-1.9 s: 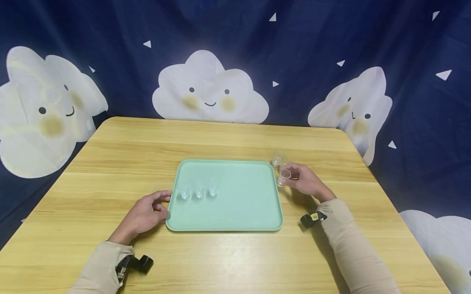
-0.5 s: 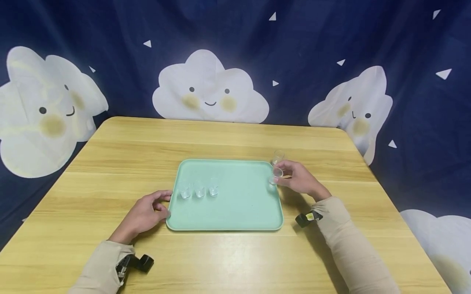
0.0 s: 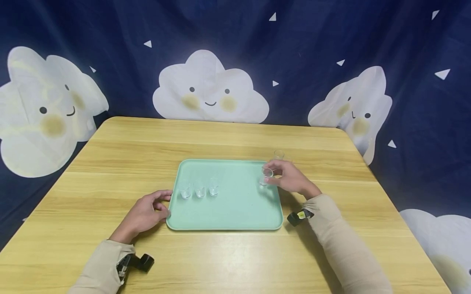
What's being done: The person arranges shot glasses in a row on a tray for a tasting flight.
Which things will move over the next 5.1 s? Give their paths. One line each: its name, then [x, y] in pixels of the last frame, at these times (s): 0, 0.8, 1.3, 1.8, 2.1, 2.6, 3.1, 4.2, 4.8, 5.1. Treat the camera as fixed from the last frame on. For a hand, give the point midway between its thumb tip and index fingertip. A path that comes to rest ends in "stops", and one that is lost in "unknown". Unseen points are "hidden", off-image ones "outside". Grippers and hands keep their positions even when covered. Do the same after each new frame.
clear shot glass: [266, 177] [250, 180] [240, 183] [233, 184] [231, 184] [230, 185] stops
right hand: [263, 175] [246, 179] [236, 181] [229, 183] [227, 183] [225, 184] [225, 184] [253, 158] [284, 150] [289, 151]

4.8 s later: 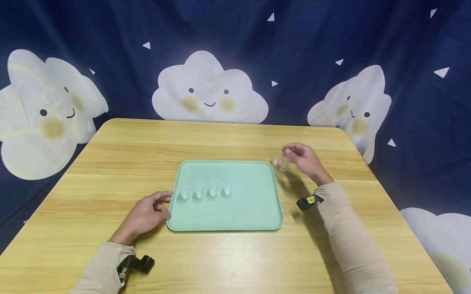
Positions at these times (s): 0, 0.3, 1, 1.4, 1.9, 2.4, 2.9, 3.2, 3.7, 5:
clear shot glass: [284, 164] [284, 164] [285, 165] [285, 164] [283, 165] [277, 166] [270, 169] [265, 171] [255, 177] [243, 185]
right hand: [283, 150] [289, 151] [284, 162] [284, 162] [281, 161] [274, 163] [267, 168] [262, 170] [252, 175] [240, 182]

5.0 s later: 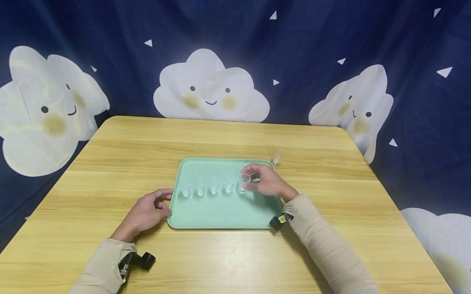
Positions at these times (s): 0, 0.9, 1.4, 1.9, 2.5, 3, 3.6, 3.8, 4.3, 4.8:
right hand: [241, 181] [247, 170] [270, 149] [284, 146] [279, 152] [277, 154] [277, 154] [278, 153] [276, 155] [273, 159]

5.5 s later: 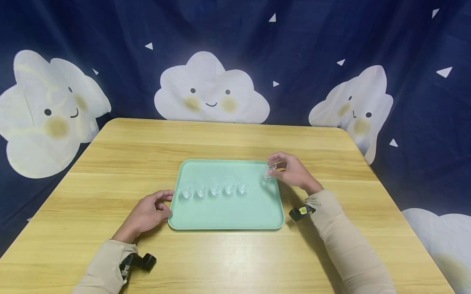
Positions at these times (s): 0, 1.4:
clear shot glass: [270, 171] [258, 184]
right hand: [267, 167] [257, 180]

